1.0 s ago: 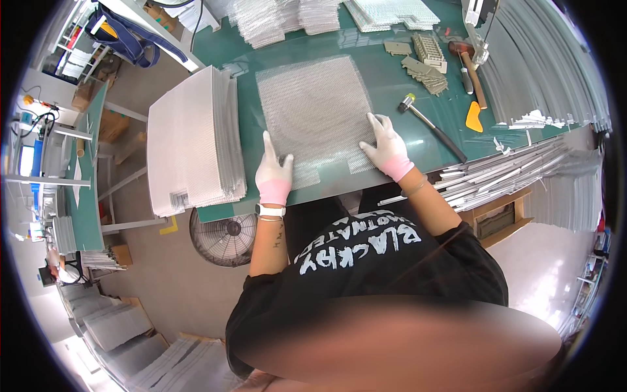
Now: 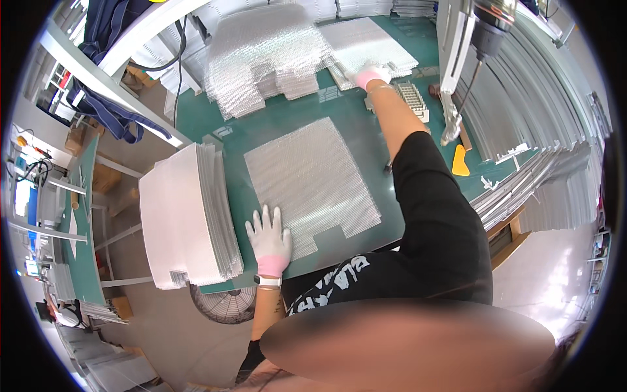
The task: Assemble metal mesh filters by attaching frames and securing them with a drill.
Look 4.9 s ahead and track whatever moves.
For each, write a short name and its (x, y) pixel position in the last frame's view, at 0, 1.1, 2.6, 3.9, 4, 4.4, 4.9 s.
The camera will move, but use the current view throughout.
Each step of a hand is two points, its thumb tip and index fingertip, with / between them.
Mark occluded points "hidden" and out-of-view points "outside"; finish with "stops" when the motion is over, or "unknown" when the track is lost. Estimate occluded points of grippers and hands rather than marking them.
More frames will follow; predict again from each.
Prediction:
notched metal mesh panel: (310, 186) (310, 186) (310, 186) (328, 200) (328, 201) stops
silver mesh sheet: (364, 47) (375, 46) (317, 180) (327, 198) (327, 199) stops
left hand: (285, 231)/(275, 209) (288, 226)/(278, 203) (303, 222)/(278, 201) (326, 257)/(335, 254) (326, 257)/(335, 253) (333, 263)/(344, 258) (348, 260)/(351, 265)
right hand: (346, 74)/(372, 64) (412, 38)/(432, 39) (367, 201)/(372, 170) (365, 255)/(366, 253) (361, 253)/(363, 252) (361, 252)/(364, 252) (369, 242)/(369, 250)

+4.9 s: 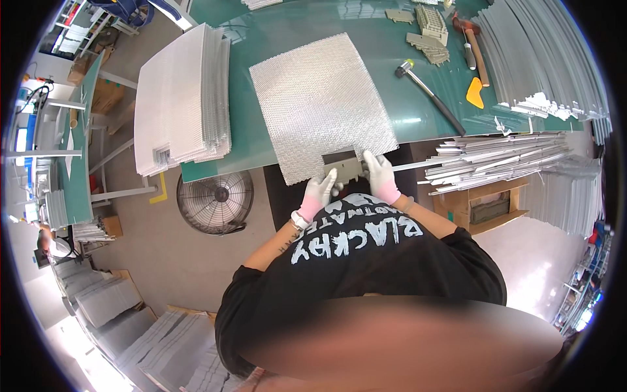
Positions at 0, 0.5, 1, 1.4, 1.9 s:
notched metal mesh panel: (322, 104) (322, 102) (334, 101) (326, 110) (323, 68)
silver mesh sheet: (322, 101) (322, 99) (332, 98) (324, 107) (323, 66)
olive-gray plastic filter handle: (344, 170) (341, 164) (365, 167) (363, 166) (332, 114)
left hand: (335, 170)/(338, 177) (333, 186)/(339, 182) (358, 147)/(367, 116) (359, 150)/(366, 125) (329, 107)/(342, 86)
right hand: (361, 152)/(360, 163) (348, 167)/(347, 165) (377, 155)/(366, 157) (370, 151)/(364, 152) (356, 162)/(354, 160)

